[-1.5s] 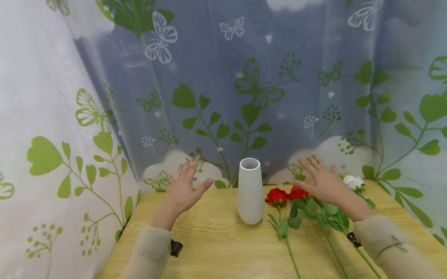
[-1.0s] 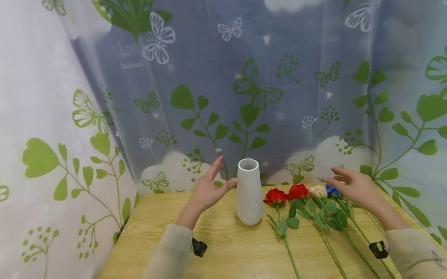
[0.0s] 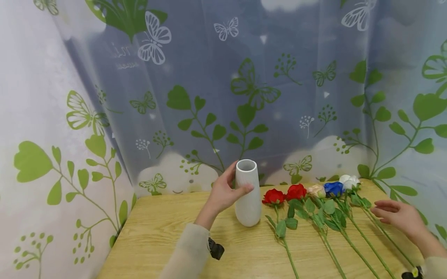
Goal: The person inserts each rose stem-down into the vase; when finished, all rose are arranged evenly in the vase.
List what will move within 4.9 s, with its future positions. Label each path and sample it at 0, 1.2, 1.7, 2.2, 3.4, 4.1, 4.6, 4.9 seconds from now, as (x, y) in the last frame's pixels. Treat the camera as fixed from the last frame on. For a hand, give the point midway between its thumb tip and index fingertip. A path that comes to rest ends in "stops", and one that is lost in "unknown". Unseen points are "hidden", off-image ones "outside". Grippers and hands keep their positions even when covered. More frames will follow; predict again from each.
white rose: (349, 182) (349, 182) (349, 178) (349, 174) (351, 123) (357, 106) (333, 103) (329, 100)
right hand: (365, 200) (366, 216) unknown

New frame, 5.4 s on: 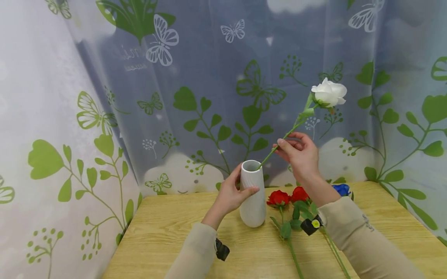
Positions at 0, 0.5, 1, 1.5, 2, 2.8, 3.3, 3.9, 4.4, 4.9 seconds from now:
white rose: (328, 94) (338, 109) (308, 101) (288, 118) (259, 136) stops
right hand: (279, 138) (283, 140) (268, 147) (260, 157) (261, 160) (312, 167) (339, 180) (356, 199) (359, 209) (356, 217)

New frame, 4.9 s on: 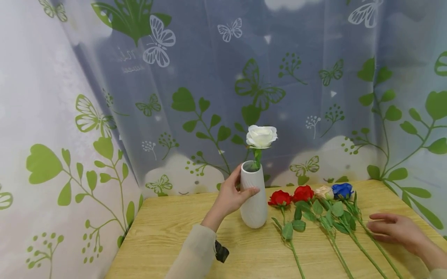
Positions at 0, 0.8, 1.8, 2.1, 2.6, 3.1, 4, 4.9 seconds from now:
blue rose: (342, 191) (350, 190) (353, 188) (344, 180) (340, 159) (348, 142) (364, 127) (332, 116)
right hand: (359, 217) (357, 220) (356, 214) (351, 205) (337, 189) (330, 172) (317, 147) (282, 145)

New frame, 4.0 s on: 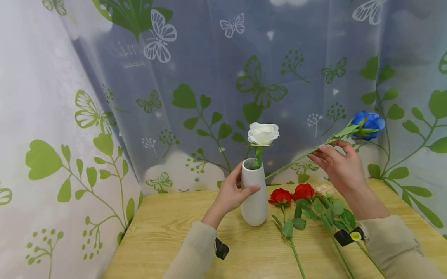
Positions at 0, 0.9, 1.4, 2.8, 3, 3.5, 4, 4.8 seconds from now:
blue rose: (367, 126) (336, 114) (303, 114) (276, 140) stops
right hand: (319, 145) (284, 143) (266, 151) (259, 157) (261, 159) (283, 164) (312, 171) (336, 197)

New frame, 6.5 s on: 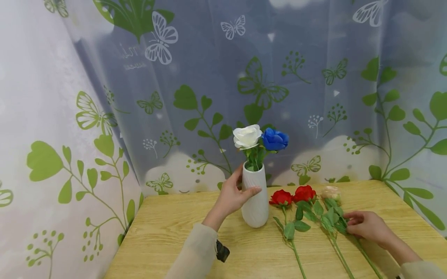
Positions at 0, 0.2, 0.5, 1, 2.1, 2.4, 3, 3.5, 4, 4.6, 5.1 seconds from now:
peach rose: (331, 193) (331, 193) (328, 188) (334, 173) (357, 141) (359, 130) (362, 121) (343, 115) (294, 121) (289, 127) (290, 114)
right hand: (338, 217) (339, 217) (339, 212) (334, 201) (321, 169) (316, 157) (306, 142) (289, 145) (264, 158) (260, 159) (263, 148)

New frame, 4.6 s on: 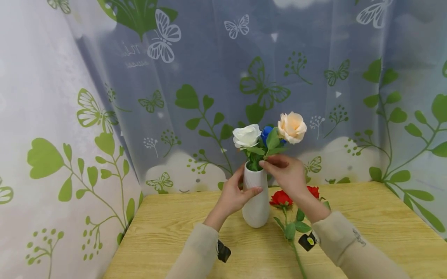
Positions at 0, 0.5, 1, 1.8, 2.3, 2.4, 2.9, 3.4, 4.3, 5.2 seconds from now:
peach rose: (292, 128) (293, 114) (280, 119) (257, 137) (267, 123) (268, 124) (263, 125) (256, 139) (270, 144) (272, 147)
right hand: (262, 159) (265, 148) (261, 151) (253, 162) (259, 152) (262, 152) (255, 152) (253, 162) (262, 164) (316, 181)

